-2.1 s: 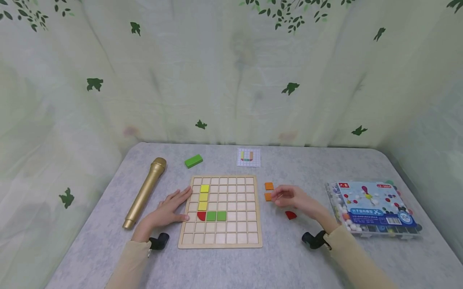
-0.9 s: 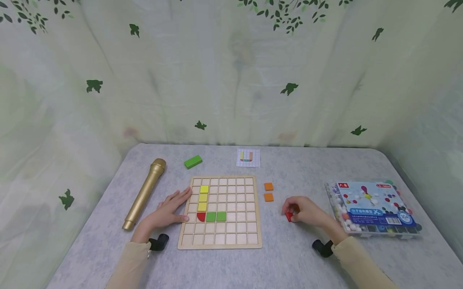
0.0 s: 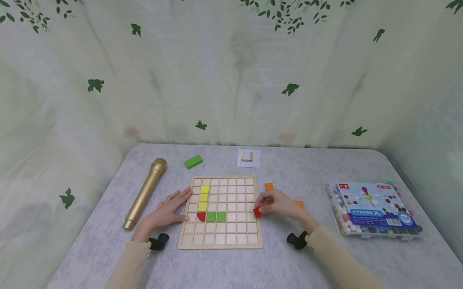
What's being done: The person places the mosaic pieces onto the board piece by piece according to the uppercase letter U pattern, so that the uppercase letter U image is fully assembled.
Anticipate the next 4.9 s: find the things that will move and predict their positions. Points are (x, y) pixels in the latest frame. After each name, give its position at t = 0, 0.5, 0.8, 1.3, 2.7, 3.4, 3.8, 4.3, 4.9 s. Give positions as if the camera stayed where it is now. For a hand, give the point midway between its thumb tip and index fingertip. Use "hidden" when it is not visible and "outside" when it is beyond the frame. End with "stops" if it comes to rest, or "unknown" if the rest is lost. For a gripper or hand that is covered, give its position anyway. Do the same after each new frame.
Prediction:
red quarter-circle tile: (257, 212) (236, 214) (231, 216) stops
orange square tile: (299, 205) (299, 205) (299, 205) (299, 205) (298, 205) (294, 205) (269, 200) (240, 203) (231, 206)
right hand: (251, 209) (231, 211) (226, 213) (225, 214) (288, 198) (285, 203) (263, 199) (233, 201) (225, 205)

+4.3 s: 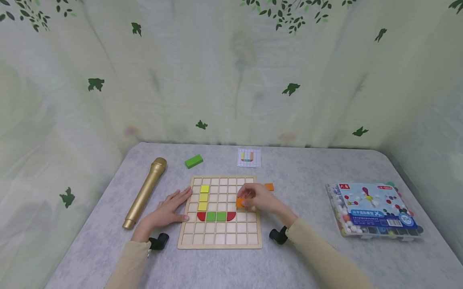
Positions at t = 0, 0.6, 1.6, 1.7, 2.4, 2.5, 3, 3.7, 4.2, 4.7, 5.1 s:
orange square tile: (240, 203) (231, 206) stops
orange square tile: (269, 197) (269, 197) (269, 197) (269, 197) (269, 197) (269, 197) (269, 199) (250, 195) (234, 196) stops
right hand: (234, 201) (225, 205) (257, 186) (261, 185) (265, 194) (264, 195) (263, 198) (243, 191) (227, 191) stops

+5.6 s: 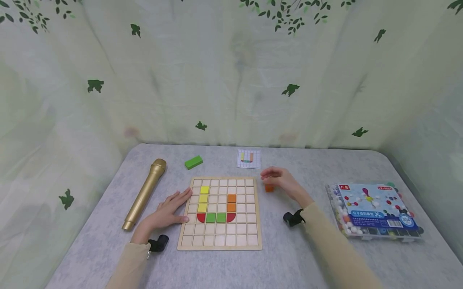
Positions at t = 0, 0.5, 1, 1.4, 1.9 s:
orange square tile: (269, 188) (269, 188) (270, 188) (262, 187) (241, 187)
right hand: (255, 177) (265, 183) (265, 187) (257, 185) (237, 184)

